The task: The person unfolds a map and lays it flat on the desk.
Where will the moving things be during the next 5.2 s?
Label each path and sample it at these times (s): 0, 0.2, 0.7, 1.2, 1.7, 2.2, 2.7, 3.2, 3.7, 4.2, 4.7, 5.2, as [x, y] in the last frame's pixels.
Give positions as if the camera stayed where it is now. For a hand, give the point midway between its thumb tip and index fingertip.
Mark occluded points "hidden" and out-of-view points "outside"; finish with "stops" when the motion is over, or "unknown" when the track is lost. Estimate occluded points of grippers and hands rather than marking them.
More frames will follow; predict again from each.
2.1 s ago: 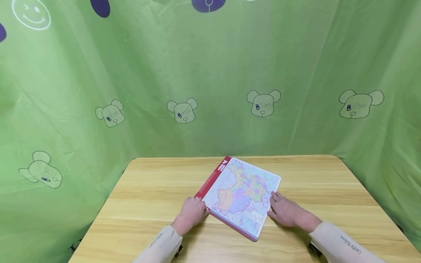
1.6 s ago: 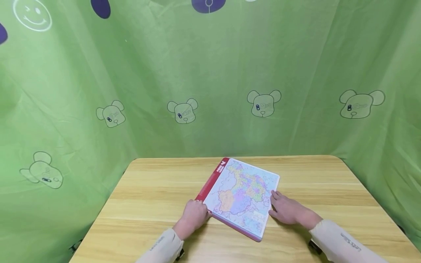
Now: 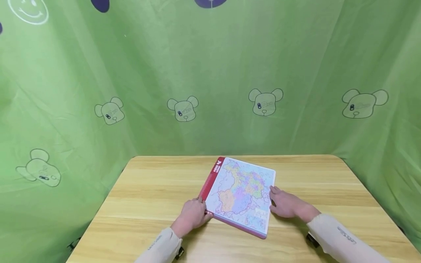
left hand: [218, 210] [218, 211] [218, 210] [217, 211] [218, 213] [219, 215] [219, 217] [220, 217] stops

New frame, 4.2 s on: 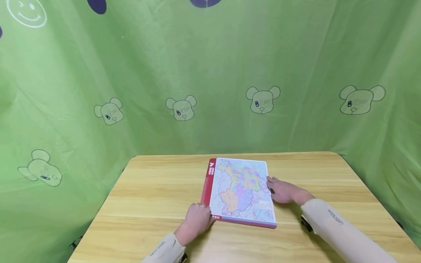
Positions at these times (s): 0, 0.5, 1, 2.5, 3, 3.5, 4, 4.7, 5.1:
right hand: [277, 186] [276, 185] [277, 183] [269, 190] [252, 202] [244, 208] [238, 210] [233, 210] [233, 209]

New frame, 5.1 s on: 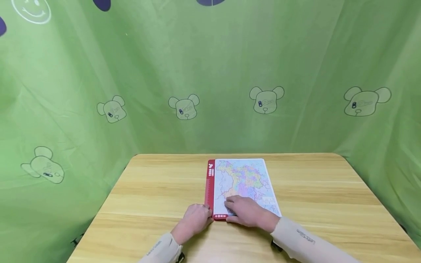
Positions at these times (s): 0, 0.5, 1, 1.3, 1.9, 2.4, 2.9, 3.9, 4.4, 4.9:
left hand: [221, 217] [221, 217] [221, 217] [221, 217] [222, 217] [222, 217] [218, 217] [209, 216] stops
right hand: [235, 209] [236, 208] [240, 199] [244, 196] [250, 193] [262, 185] [268, 182] [278, 182] [281, 180] [284, 181]

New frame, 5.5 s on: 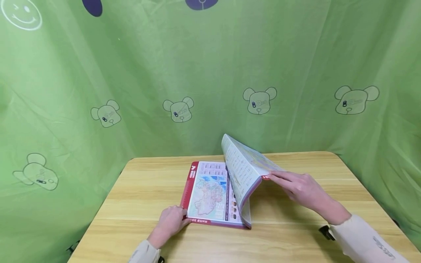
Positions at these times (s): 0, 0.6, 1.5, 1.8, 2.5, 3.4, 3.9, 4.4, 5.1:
folding map with red border: [237, 184] [239, 184] [243, 183] [245, 183] [254, 186] [263, 188] [268, 191] [270, 192] [270, 193]
left hand: [199, 218] [194, 219] [192, 218] stops
right hand: [283, 179] [287, 180] [295, 185] [299, 187] [316, 195] [332, 206] [336, 212] [338, 216] [335, 217]

